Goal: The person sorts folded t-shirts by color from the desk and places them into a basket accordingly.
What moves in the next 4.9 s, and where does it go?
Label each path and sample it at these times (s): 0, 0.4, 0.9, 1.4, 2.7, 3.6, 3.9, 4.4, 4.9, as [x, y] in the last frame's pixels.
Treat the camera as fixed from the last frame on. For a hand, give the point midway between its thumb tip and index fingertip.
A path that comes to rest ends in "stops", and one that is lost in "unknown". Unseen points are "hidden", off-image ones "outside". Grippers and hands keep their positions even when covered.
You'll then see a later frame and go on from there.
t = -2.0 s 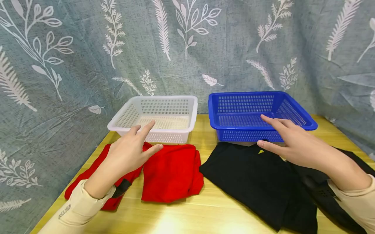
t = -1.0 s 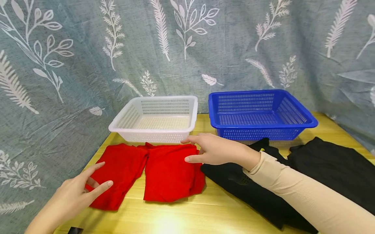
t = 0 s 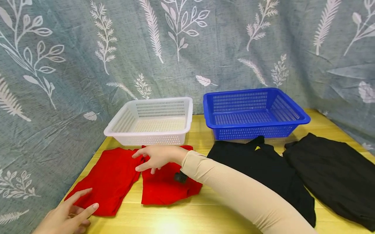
folded red t-shirt: [109, 180] [109, 180] [105, 179] [104, 179] [102, 184] [97, 186] [95, 184] [96, 171] [106, 152]
left hand: [104, 194] [105, 195] [101, 195] [97, 193] [95, 189] [92, 190] [87, 186] [83, 174] [93, 155]
right hand: [142, 162] [136, 162] [137, 167] [132, 164] [126, 166] [122, 168] [120, 165] [123, 153] [135, 138]

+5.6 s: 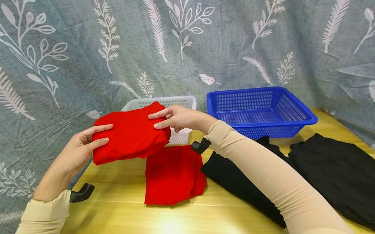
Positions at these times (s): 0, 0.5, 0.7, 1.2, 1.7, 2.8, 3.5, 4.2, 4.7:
folded red t-shirt: [131, 133] [144, 121] [149, 118] [155, 112] [156, 112] [158, 125] stops
left hand: [119, 131] [133, 118] [137, 115] [145, 109] [147, 109] [146, 116] [147, 119] [145, 127] [146, 136]
right hand: [158, 122] [168, 113] [172, 112] [176, 108] [176, 110] [180, 112] [183, 114] [185, 121] [189, 129]

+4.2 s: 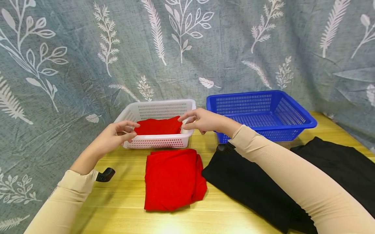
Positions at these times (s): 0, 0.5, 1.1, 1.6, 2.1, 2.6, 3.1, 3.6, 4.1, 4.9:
left hand: [144, 131] [146, 139] [151, 154] [152, 163] [154, 171] [156, 175] [160, 177] [162, 177] [166, 176] [169, 178]
right hand: [185, 124] [189, 132] [197, 145] [200, 153] [200, 161] [196, 164] [191, 166] [186, 169] [184, 169] [182, 172]

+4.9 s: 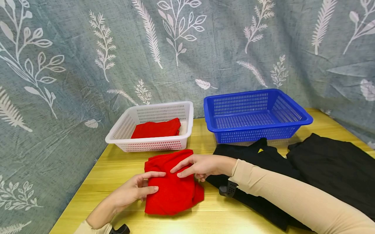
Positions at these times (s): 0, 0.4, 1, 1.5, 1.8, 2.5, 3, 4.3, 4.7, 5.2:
folded red t-shirt: [172, 183] [172, 183] [172, 183] [170, 179] [168, 175] [164, 168] [161, 159] [159, 126] [159, 120] [157, 116]
left hand: [168, 179] [169, 180] [169, 178] [167, 175] [163, 172] [159, 164] [154, 155] [153, 123] [152, 117] [152, 113]
right hand: [180, 173] [180, 174] [180, 173] [178, 169] [177, 164] [175, 157] [174, 150] [172, 120] [171, 115] [169, 111]

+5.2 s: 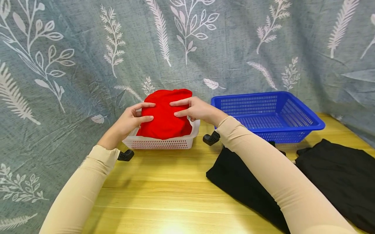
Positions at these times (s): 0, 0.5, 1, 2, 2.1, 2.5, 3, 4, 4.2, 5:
folded red t-shirt: [166, 115] [165, 115] [163, 115] [166, 123] stops
left hand: [160, 111] [160, 111] [160, 113] [156, 119] [157, 120] [164, 120] [173, 123] [194, 132] [199, 136] [218, 151]
right hand: [177, 110] [177, 111] [175, 113] [181, 113] [181, 112] [187, 112] [194, 117] [219, 139] [226, 144] [254, 159]

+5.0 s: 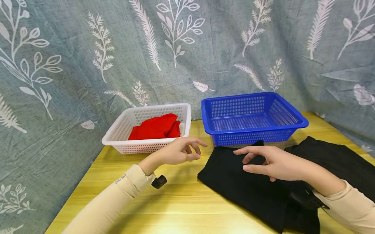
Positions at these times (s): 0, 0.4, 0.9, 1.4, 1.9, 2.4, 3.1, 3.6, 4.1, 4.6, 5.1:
folded black t-shirt: [259, 186] [259, 186] [259, 186] [259, 186] [259, 186] [255, 185] [246, 184] [245, 183] [245, 183] [245, 184] [241, 185]
left hand: [207, 152] [213, 158] [216, 164] [217, 168] [215, 173] [212, 176] [204, 179] [202, 171] [205, 167] [211, 170] [214, 174]
right hand: [241, 158] [257, 168] [273, 179] [279, 188] [277, 189] [274, 188] [264, 186] [281, 182] [286, 187] [276, 183] [267, 183]

